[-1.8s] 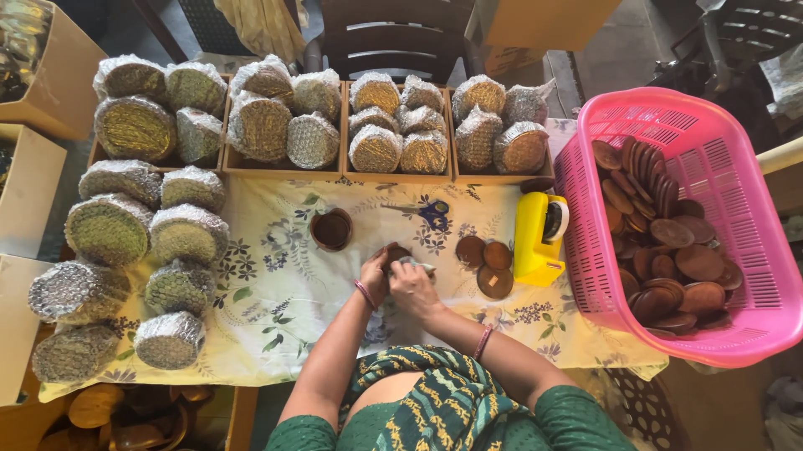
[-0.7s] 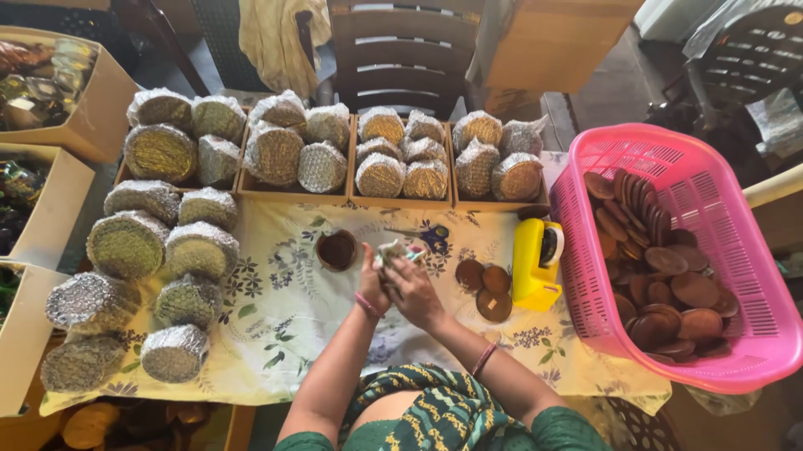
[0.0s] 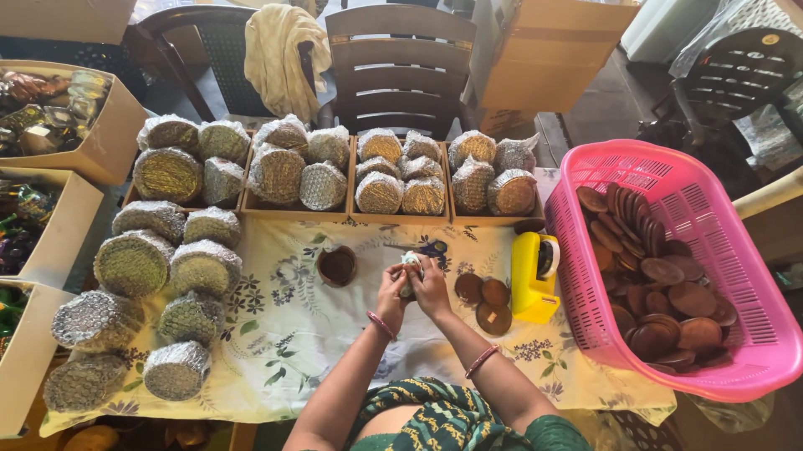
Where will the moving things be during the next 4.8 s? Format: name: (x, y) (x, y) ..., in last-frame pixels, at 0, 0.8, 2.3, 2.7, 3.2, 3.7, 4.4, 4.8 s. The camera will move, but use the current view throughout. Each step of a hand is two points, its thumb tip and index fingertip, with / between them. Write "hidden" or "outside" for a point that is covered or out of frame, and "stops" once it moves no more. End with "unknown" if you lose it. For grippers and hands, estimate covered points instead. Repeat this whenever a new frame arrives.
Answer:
small patterned wiping cloth: (410, 264) (400, 265) (456, 278) (501, 283) (492, 293) (485, 272) (419, 302) (420, 305)
round brown wooden coaster: (405, 283) hidden (347, 258) (351, 266) stops
left hand: (400, 271)/(404, 266) (385, 261)/(404, 254) (365, 254)/(351, 252) (345, 262)/(332, 242) (368, 261)/(358, 243) (416, 284)/(421, 281) (419, 295)/(410, 276) (416, 296)/(419, 293)
right hand: (406, 266)/(412, 254) (400, 290)/(401, 268) (457, 273)/(461, 263) (502, 274)/(506, 272) (488, 295)/(489, 277) (486, 273)/(495, 269) (464, 297)/(471, 292) (476, 299)/(480, 297)

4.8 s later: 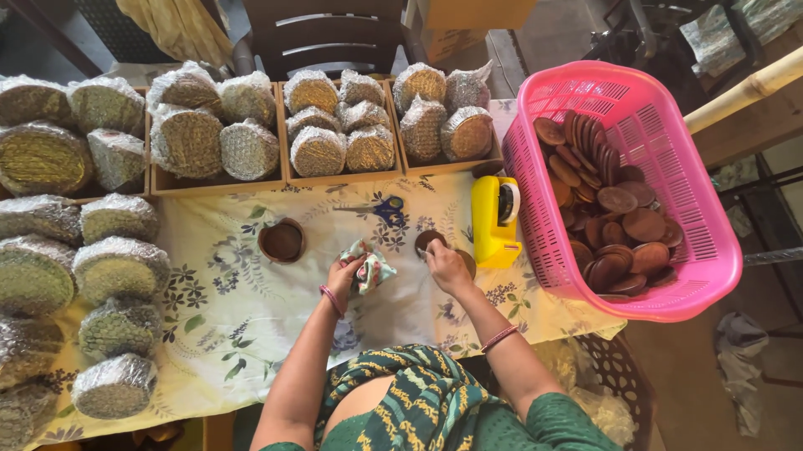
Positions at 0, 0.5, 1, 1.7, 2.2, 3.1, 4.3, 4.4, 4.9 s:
small patterned wiping cloth: (369, 266) (372, 265) (375, 267) (374, 267) (361, 269) (364, 261) (427, 238) (428, 235) (433, 233)
round brown wooden coaster: (439, 253) (483, 270) (524, 286) (527, 286) (468, 281) (353, 273) (364, 259) (364, 252) (362, 247)
left hand: (365, 258)/(367, 253) (369, 256)/(369, 252) (371, 258)/(368, 252) (372, 258)/(368, 252) (352, 254)/(368, 250) (330, 247)/(365, 248) (366, 256)/(359, 238) (367, 252)/(353, 230) (380, 260)/(384, 259)
right hand: (427, 253)/(430, 251) (499, 294)/(506, 297) (517, 283)/(518, 281) (513, 284)/(531, 277) (365, 282)/(354, 259) (368, 275)/(362, 261) (430, 243)/(425, 232) (421, 261)/(427, 234) (427, 262)/(429, 235)

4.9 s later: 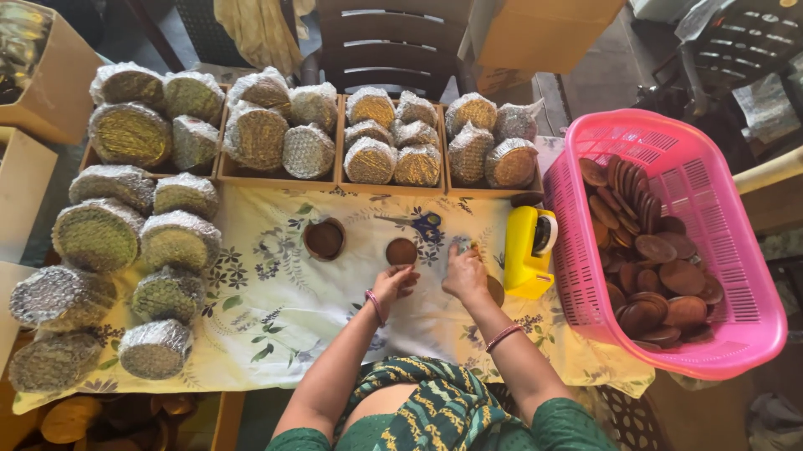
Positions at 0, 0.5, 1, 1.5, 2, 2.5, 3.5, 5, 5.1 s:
small patterned wiping cloth: (463, 246) (371, 273) (391, 265) (390, 267) (385, 242) (406, 235) (381, 230) (401, 239) (417, 240)
round brown wooden coaster: (469, 254) (388, 269) (379, 275) (373, 269) (380, 262) (386, 254) (376, 260) (384, 260) (371, 251)
left hand: (409, 266)/(412, 266) (354, 255)/(379, 266) (369, 259)/(384, 266) (358, 256)/(379, 248) (341, 235)/(378, 222) (383, 244)/(389, 242) (364, 240)/(383, 228) (377, 246)/(392, 242) (355, 240)/(373, 231)
right hand: (454, 273)/(458, 247) (375, 306)/(373, 284) (386, 293)/(386, 256) (398, 283)/(392, 268) (375, 284)/(366, 263) (407, 235)/(399, 232) (374, 259)/(378, 230) (403, 236)/(408, 243) (397, 257)/(403, 259)

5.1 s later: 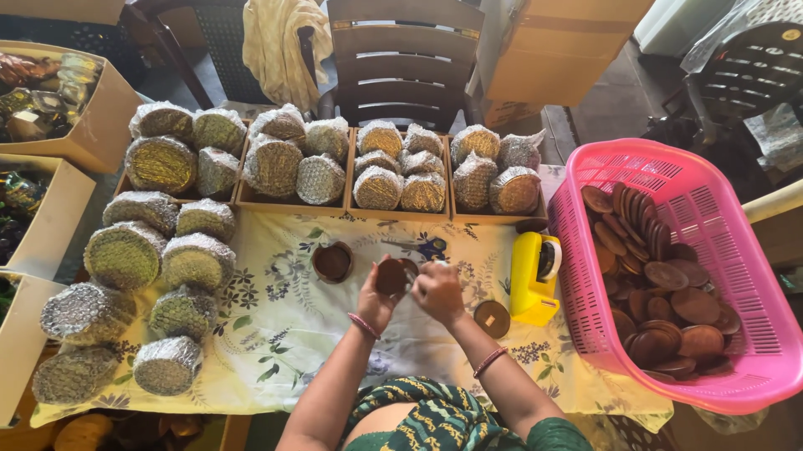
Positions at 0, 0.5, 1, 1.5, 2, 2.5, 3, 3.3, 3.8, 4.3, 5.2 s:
small patterned wiping cloth: (434, 267) (398, 275) (402, 271) (390, 274) (398, 273) (412, 264) (412, 263) (421, 265) (408, 279) (407, 266) (390, 291)
round brown wooden coaster: (390, 277) (389, 311) hidden hidden hidden hidden hidden (408, 289) (399, 294) hidden hidden
left hand: (375, 266)/(393, 258) (371, 264)/(407, 256) (369, 266)/(412, 259) (366, 268)/(408, 260) (370, 265)/(412, 258) (369, 266)/(412, 258) (365, 266)/(404, 258) (378, 268)/(415, 267) (384, 273)/(408, 268) (383, 270)/(415, 266) (379, 264)/(393, 267)
right hand: (415, 283)/(421, 285) (378, 313)/(381, 286) (379, 303)/(379, 268) (388, 290)/(382, 270) (387, 299)/(385, 270) (389, 298)/(385, 273) (390, 298)/(385, 277) (418, 264)/(420, 250) (401, 285)/(405, 257) (391, 287)/(394, 263) (392, 304)/(383, 296)

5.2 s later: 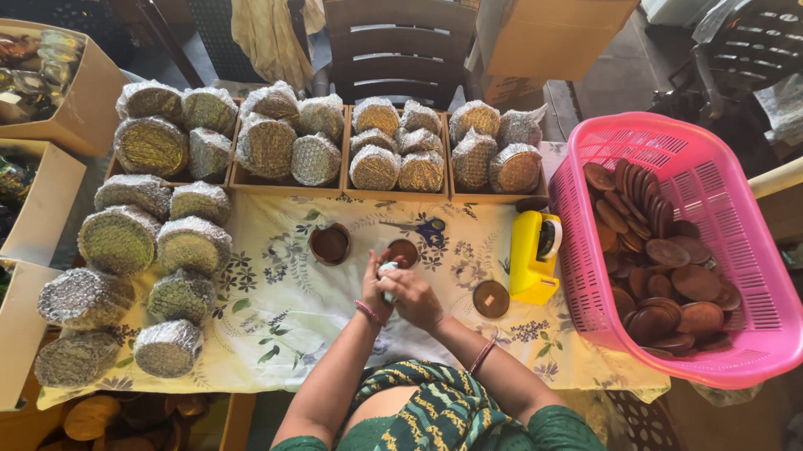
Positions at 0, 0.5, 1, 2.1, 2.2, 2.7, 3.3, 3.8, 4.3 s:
small patterned wiping cloth: (388, 277) (400, 258) (396, 261) (427, 278) (463, 255) (439, 255) (411, 255) (412, 267) (411, 268)
round dark wooden coaster: (532, 204) (532, 204) (532, 204) (532, 204) (532, 204) (472, 235) (405, 269) (396, 273) (398, 270)
left hand: (377, 250)/(391, 252) (371, 256)/(404, 249) (365, 253)/(404, 248) (327, 230)/(320, 225) (334, 240)/(325, 226) (329, 247)/(317, 235) (382, 252)/(410, 257) (389, 265)/(397, 258) (388, 263)/(398, 261)
right hand: (390, 290)/(380, 282) (375, 303)/(371, 267) (380, 290)/(373, 263) (430, 271)/(427, 262) (464, 256)/(456, 247) (528, 203)/(528, 204) (409, 267)/(396, 248) (413, 287)/(399, 271) (411, 277)/(408, 269)

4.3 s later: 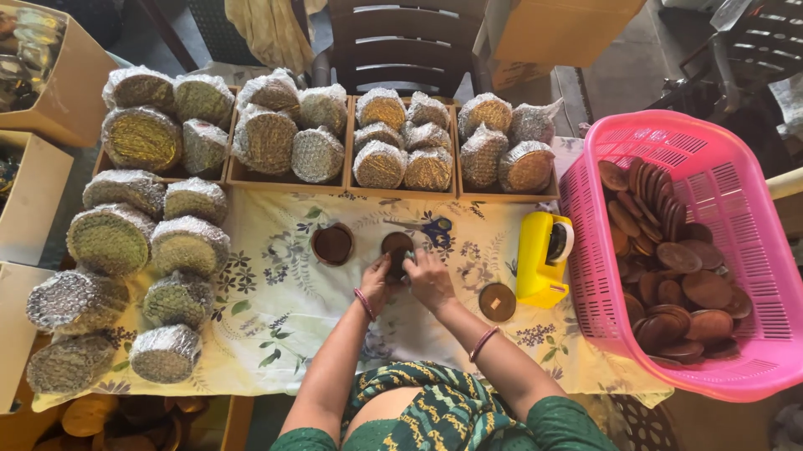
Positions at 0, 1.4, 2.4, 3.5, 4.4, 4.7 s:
small patterned wiping cloth: (410, 262) (396, 271) (398, 270) (403, 250) (409, 255) (411, 285)
round dark wooden coaster: (397, 264) (389, 279) (390, 276) (390, 274) (389, 269) (393, 268)

